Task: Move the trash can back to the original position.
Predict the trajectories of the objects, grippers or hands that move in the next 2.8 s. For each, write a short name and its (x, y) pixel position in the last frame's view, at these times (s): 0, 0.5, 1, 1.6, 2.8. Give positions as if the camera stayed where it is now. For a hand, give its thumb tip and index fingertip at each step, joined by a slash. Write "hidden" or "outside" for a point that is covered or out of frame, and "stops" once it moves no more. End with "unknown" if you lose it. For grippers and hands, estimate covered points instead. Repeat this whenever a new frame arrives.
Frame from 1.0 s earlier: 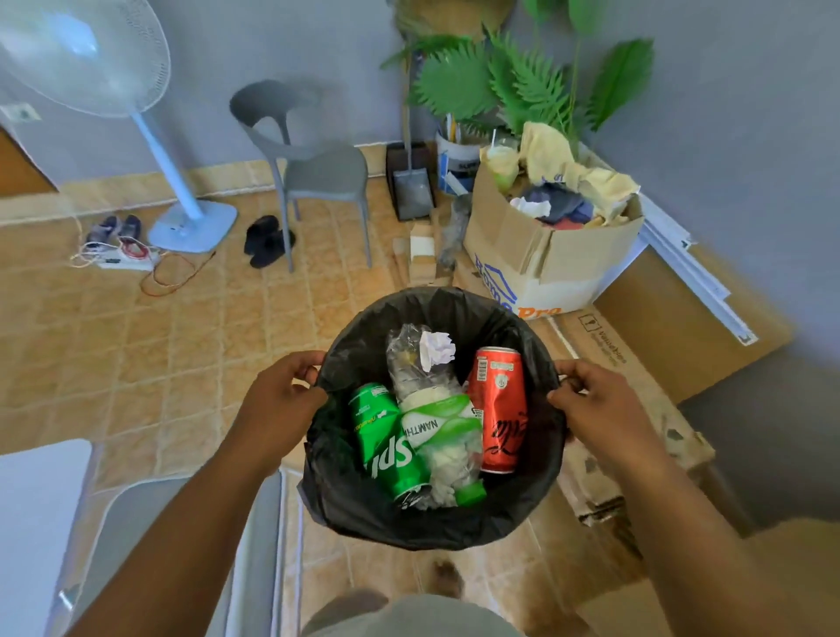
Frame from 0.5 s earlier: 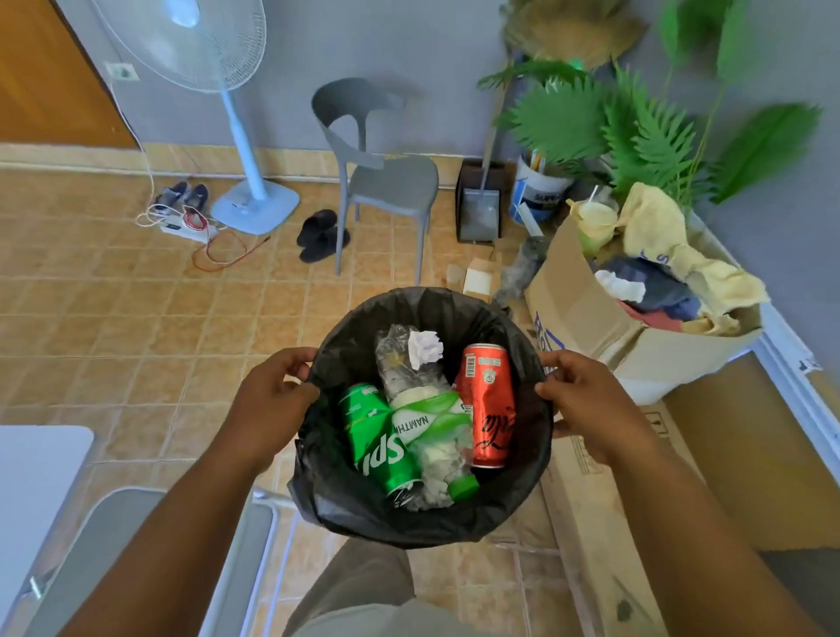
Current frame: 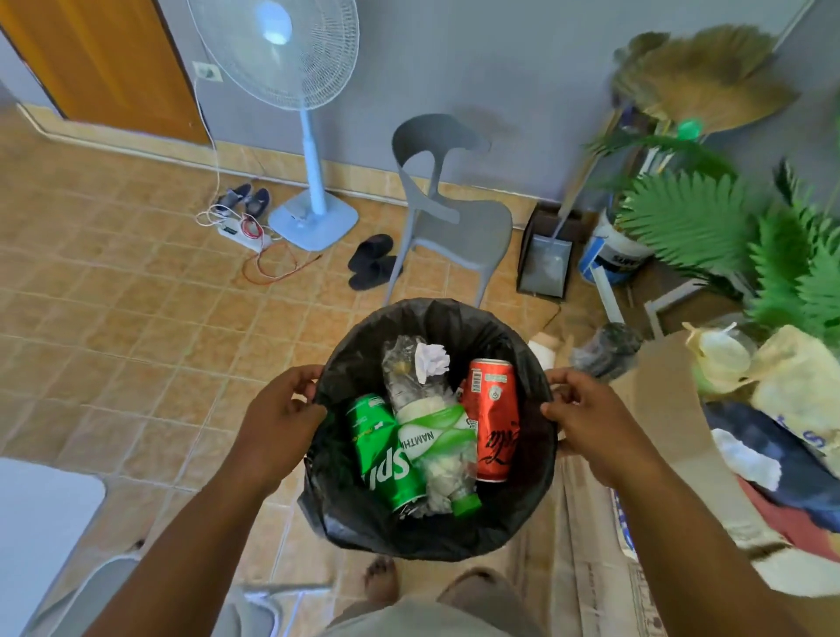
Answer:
trash can with black liner: (429, 428) (357, 290) (233, 259) (72, 297) (128, 407)
left hand: (316, 412)/(337, 376) (258, 316)/(263, 275) (141, 315)/(125, 268) outside (111, 458)/(87, 454)
right hand: (545, 408)/(533, 386) (434, 250)/(415, 234) (288, 205)/(269, 196) (129, 234)/(113, 228) (149, 363)/(138, 363)

